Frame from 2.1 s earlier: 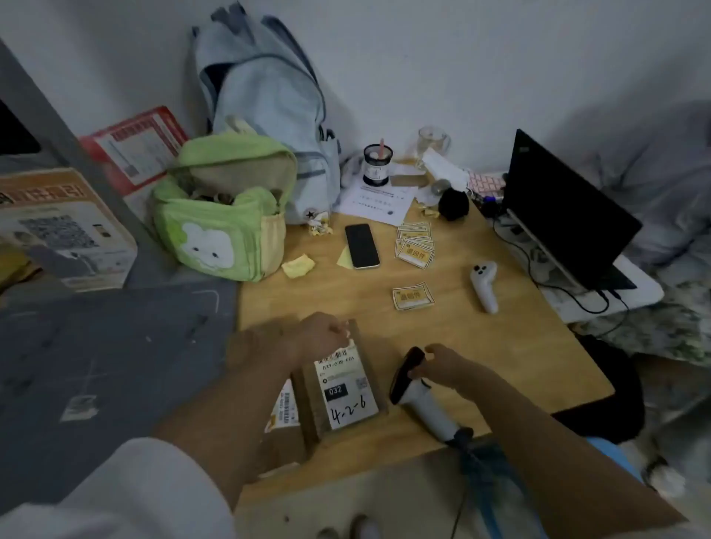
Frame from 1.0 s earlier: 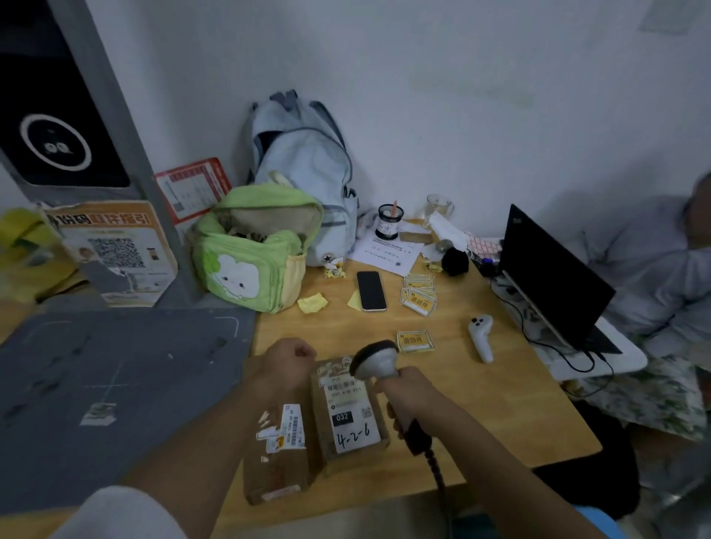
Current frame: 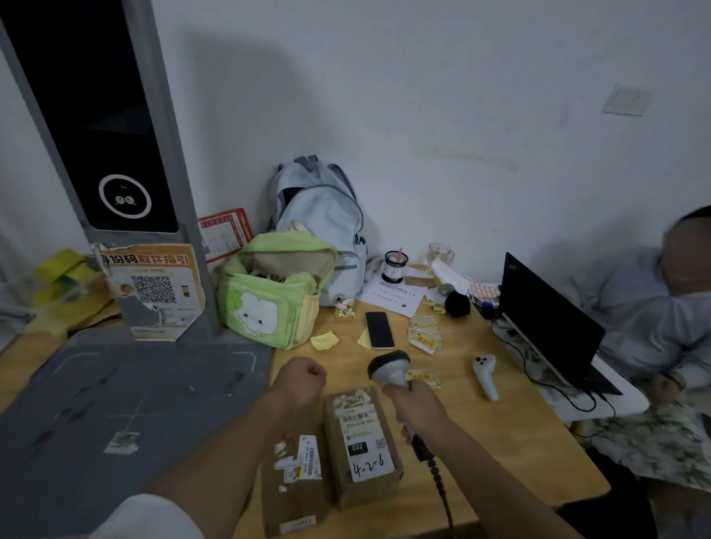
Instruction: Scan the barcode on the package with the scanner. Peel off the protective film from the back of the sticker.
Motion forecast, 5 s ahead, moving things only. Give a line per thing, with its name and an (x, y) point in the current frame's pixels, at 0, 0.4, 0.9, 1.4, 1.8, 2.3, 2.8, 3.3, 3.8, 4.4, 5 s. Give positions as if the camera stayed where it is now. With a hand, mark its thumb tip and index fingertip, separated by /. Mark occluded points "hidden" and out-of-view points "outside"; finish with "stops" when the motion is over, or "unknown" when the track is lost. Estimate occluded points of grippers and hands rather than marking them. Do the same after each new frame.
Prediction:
handheld barcode scanner: (399, 391) (434, 430) (425, 451) (416, 471) (419, 473) (420, 466) (420, 466) (420, 466) (420, 466) hidden hidden
yellow printed sticker: (424, 378) (424, 378) (424, 378) (424, 378) (424, 378) (424, 378) (424, 378) (424, 378) (423, 375) (416, 401) (414, 371)
left hand: (323, 378)/(328, 379) (316, 401)/(322, 408) (303, 430)/(312, 429) (324, 425)/(328, 427) (328, 389)/(332, 393) (334, 320)/(337, 324) (361, 322)/(362, 325) (388, 320)/(390, 320) (399, 347)/(403, 349) (409, 376)/(406, 375) (411, 367)/(407, 364)
right hand: (384, 388)/(390, 401) (428, 426)/(433, 426) (411, 463)/(432, 446) (416, 485)/(422, 468) (434, 424)/(440, 424) (453, 334)/(452, 339) (462, 340)/(460, 344) (454, 338)/(451, 341) (439, 359)/(441, 370) (426, 369)/(427, 376) (431, 362)/(434, 351)

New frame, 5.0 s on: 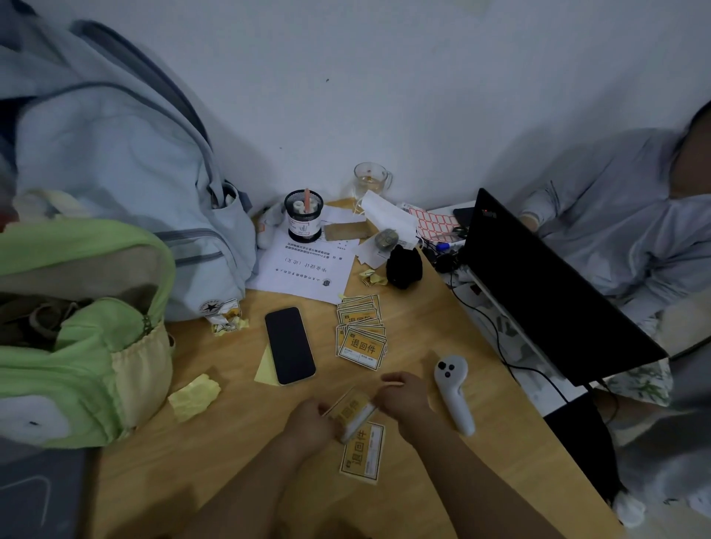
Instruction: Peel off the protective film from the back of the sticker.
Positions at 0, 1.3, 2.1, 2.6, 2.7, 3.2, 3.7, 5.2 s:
yellow printed sticker: (351, 413) (63, 517) outside outside outside outside outside hidden
left hand: (344, 424)/(337, 409) outside unknown
right hand: (374, 404)/(377, 384) outside unknown

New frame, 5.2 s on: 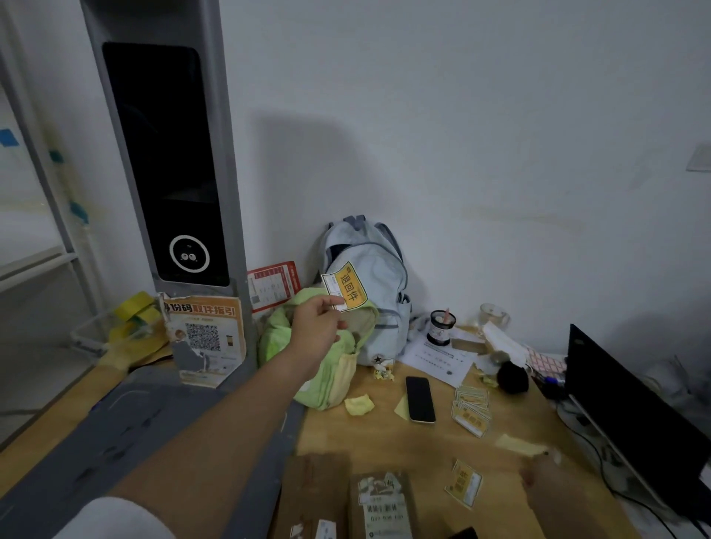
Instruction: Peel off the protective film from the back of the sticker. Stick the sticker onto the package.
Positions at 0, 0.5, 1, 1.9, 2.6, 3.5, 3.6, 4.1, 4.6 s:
yellow printed sticker: (345, 288) (360, 294) (416, 286) (401, 312) (394, 432) outside stops
left hand: (334, 315)/(346, 301) (369, 335)/(372, 309) (429, 360)/(435, 303) (381, 325)/(381, 305) (375, 444)/(375, 418) outside/(368, 527) outside/(368, 525) outside/(365, 532) outside/(359, 521)

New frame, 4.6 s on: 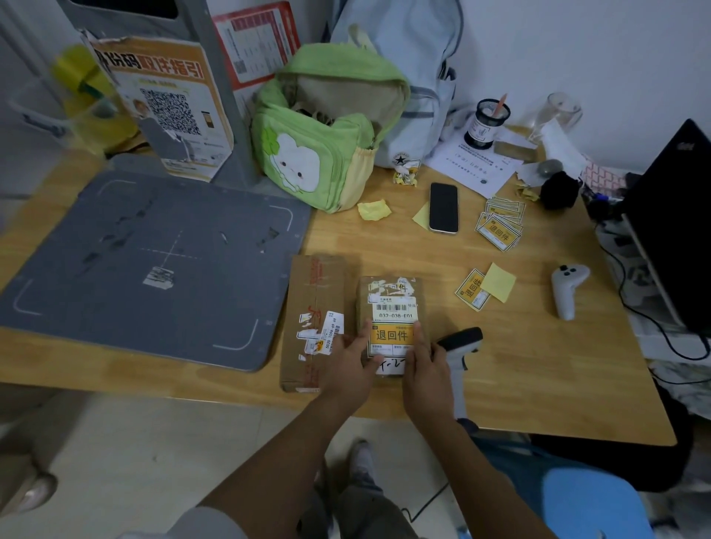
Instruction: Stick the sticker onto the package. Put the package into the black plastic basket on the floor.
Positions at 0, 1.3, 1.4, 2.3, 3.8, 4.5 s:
cardboard package marked 4-2-6: (392, 325) (552, 160) (608, 151) hidden hidden hidden
yellow printed sticker: (392, 338) (541, 166) (596, 154) hidden hidden hidden
left hand: (382, 353)/(367, 317) (521, 163)/(523, 159) (568, 151)/(567, 134) unknown
right hand: (408, 349)/(419, 319) (567, 202)/(566, 168) (625, 201)/(626, 163) unknown

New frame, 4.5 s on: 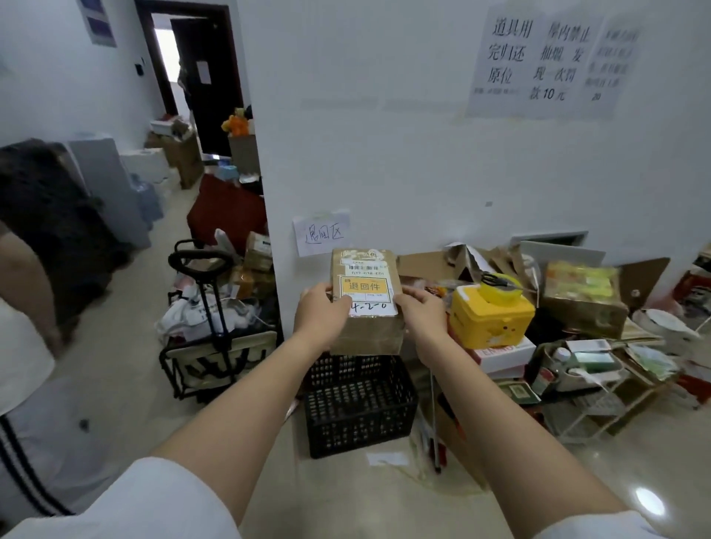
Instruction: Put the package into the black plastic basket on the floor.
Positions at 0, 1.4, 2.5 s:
cardboard package marked 4-2-6: (366, 298) (341, 311) (335, 388)
yellow printed sticker: (364, 290) (341, 313) (335, 388)
left hand: (345, 294)/(341, 289) (336, 312)/(336, 315) (330, 384)/(332, 389)
right hand: (393, 297)/(393, 286) (352, 306)/(348, 312) (342, 386)/(341, 391)

